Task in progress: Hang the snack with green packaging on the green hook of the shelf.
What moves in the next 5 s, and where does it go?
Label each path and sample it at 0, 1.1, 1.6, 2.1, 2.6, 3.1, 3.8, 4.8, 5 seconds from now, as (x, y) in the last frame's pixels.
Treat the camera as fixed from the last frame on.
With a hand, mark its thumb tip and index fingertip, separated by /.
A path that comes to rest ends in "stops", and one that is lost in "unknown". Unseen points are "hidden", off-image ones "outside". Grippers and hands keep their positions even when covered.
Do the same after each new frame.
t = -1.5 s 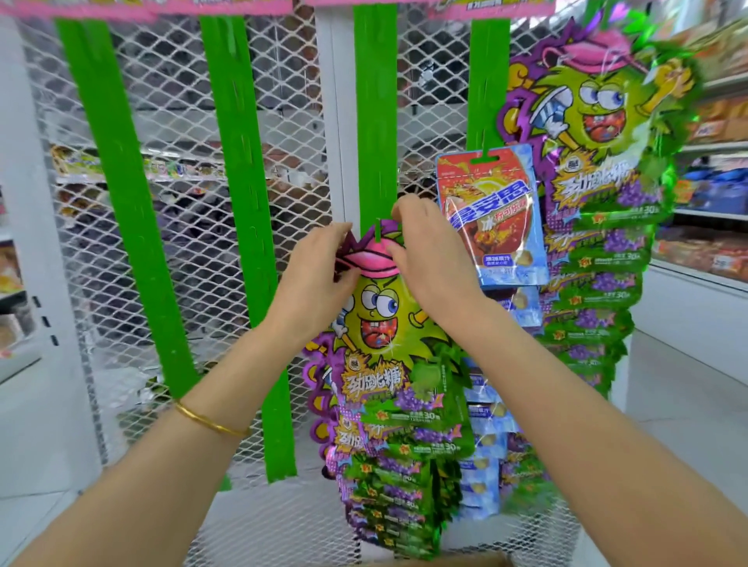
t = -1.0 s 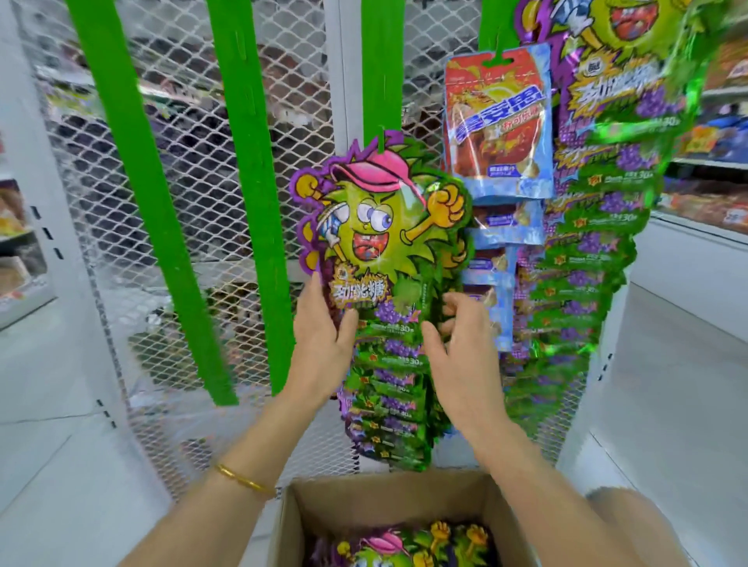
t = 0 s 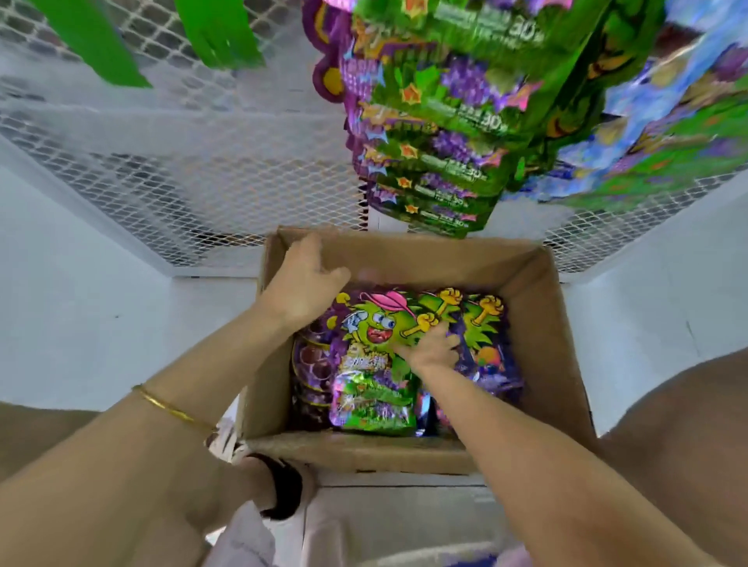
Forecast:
green snack packet: (376, 357) (401, 317) hidden hidden hidden hidden hidden hidden hidden
green snack packet: hidden (342, 408) hidden hidden hidden hidden hidden (353, 360) (348, 359)
right hand: (391, 344)/(442, 329) (477, 286)/(477, 258) unknown

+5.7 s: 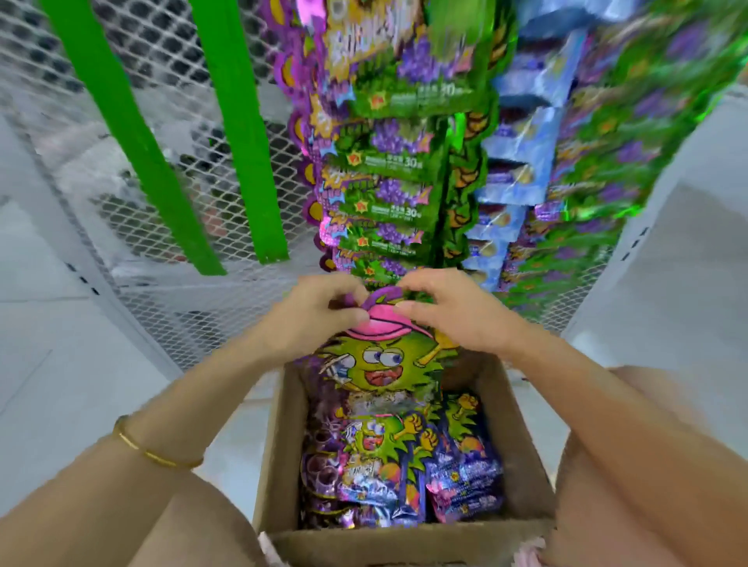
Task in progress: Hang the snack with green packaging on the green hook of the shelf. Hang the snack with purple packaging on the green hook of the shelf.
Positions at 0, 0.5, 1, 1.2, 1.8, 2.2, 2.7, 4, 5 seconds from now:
green snack packet: (380, 357) outside outside outside outside outside outside hidden hidden
purple snack packet: (383, 456) (383, 456) (383, 456) (383, 456) (383, 456) (383, 456) (383, 456) (363, 423) (263, 340)
left hand: (368, 318)/(365, 315) outside outside outside outside outside (357, 225)/(361, 189) (317, 392)/(313, 366) (257, 258)/(245, 244)
right hand: (390, 304)/(393, 300) outside outside outside outside outside (441, 162)/(431, 127) (385, 418)/(393, 416) (300, 306)/(296, 290)

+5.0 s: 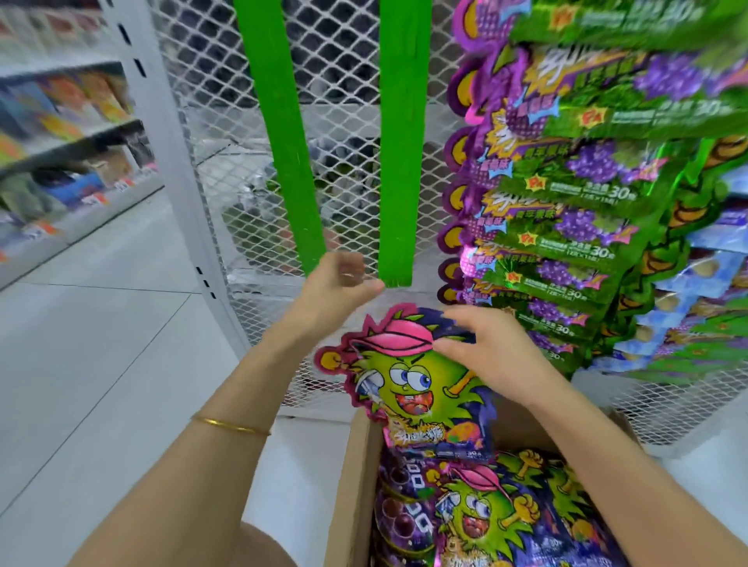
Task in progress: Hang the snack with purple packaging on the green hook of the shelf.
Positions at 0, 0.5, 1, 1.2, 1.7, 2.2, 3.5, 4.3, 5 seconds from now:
purple snack packet: (415, 386) (417, 381) (414, 359) (417, 362) (421, 373) (417, 358) (422, 360) (415, 348) (395, 321)
left hand: (384, 282)/(371, 265) (397, 277)/(386, 284) (401, 270)/(391, 293) (409, 267)/(409, 286) (420, 286)/(419, 298) (424, 288)/(421, 306) (412, 278)/(414, 302) (387, 322)/(392, 274) (404, 422)/(408, 395)
right hand: (426, 341)/(421, 321) (426, 320)/(434, 319) (414, 288)/(445, 298) (419, 296)/(442, 306) (427, 322)/(440, 324) (426, 312)/(437, 314) (434, 286)/(450, 302) (463, 349)/(478, 313) (482, 521)/(513, 492)

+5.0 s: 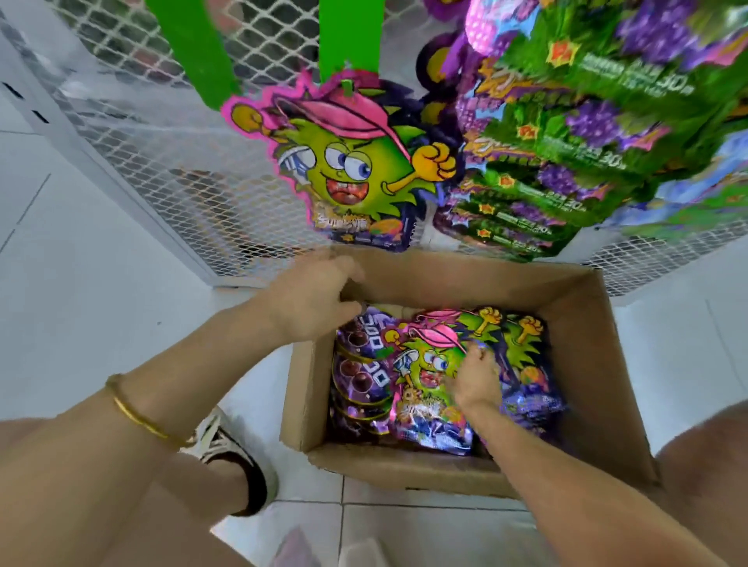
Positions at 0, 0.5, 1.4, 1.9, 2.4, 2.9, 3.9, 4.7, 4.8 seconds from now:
purple snack packet: (430, 383) (431, 381) (470, 288) (373, 159) (370, 119) (362, 93) (384, 163) (381, 180) (381, 180)
purple snack packet: hidden hidden (547, 468) (547, 468) (547, 468) (547, 468) (547, 468) (463, 358) (463, 354)
left hand: (361, 296)/(366, 263) (384, 303)/(389, 278) outside outside outside outside (362, 29)/outside (405, 330)/(411, 296) (403, 334)/(409, 300)
right hand: (439, 375)/(471, 348) (456, 338)/(472, 330) (442, 151)/(439, 116) outside/(439, 21) outside/(469, 31) outside/(477, 4) (427, 52)/(461, 88) (474, 366)/(515, 338) (468, 372)/(515, 335)

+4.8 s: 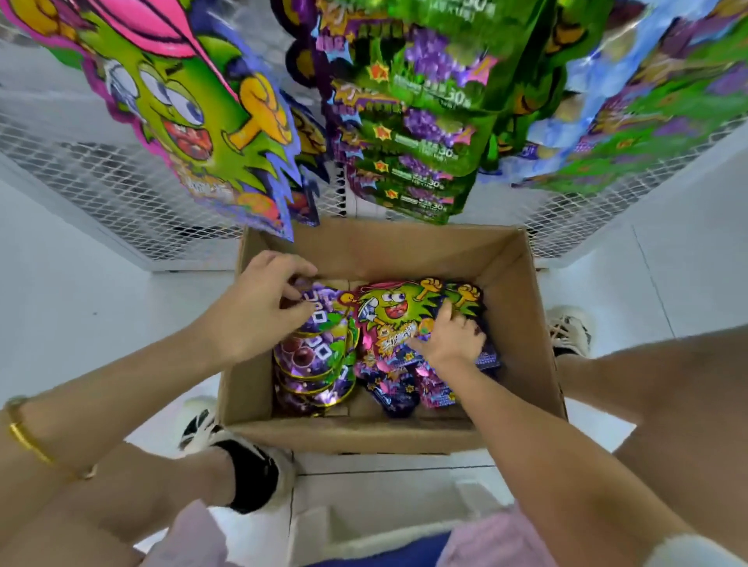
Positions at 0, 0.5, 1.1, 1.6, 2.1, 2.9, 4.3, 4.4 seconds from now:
purple snack packet: (397, 321) (387, 316) (250, 307) (121, 40) outside (208, 80) (178, 40) (178, 40)
purple snack packet: hidden hidden (425, 317) (425, 317) (425, 317) (425, 317) (406, 315) (393, 325)
left hand: (310, 301)/(317, 266) (319, 291)/(318, 257) (250, 240)/(223, 249) outside unknown
right hand: (406, 339)/(452, 300) (431, 333)/(436, 314) (320, 260)/(322, 161) outside outside outside (413, 282)/(411, 286) (386, 313)/(391, 322)

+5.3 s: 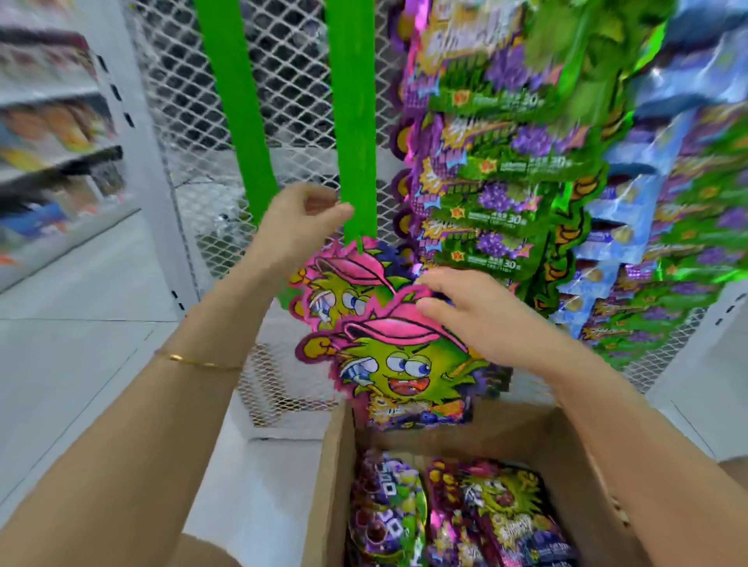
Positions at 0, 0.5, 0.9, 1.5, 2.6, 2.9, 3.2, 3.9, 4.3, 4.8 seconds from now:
purple snack packet: (403, 362) (378, 273) (368, 281) (374, 282) (355, 284) stops
purple snack packet: (512, 514) (512, 514) (512, 514) (512, 514) (510, 517) (470, 502) (426, 511) (409, 366) (350, 203) (350, 201)
left hand: (352, 204)/(342, 200) (367, 162)/(373, 170) (357, 154)/(341, 188) (348, 249)/(331, 190) (440, 458)/(441, 441) (441, 434)/(444, 457) (395, 498)/(402, 479) (311, 231)/(322, 198) (360, 106)/(352, 129) (358, 94)/(354, 138)
right hand: (410, 299)/(420, 309) (370, 182)/(378, 177) (367, 180)/(377, 176) (415, 249)/(418, 209) (521, 512)/(517, 515) (475, 491)/(485, 502) (436, 488)/(431, 480) (423, 314)/(419, 301) (370, 152)/(387, 136) (372, 140)/(393, 128)

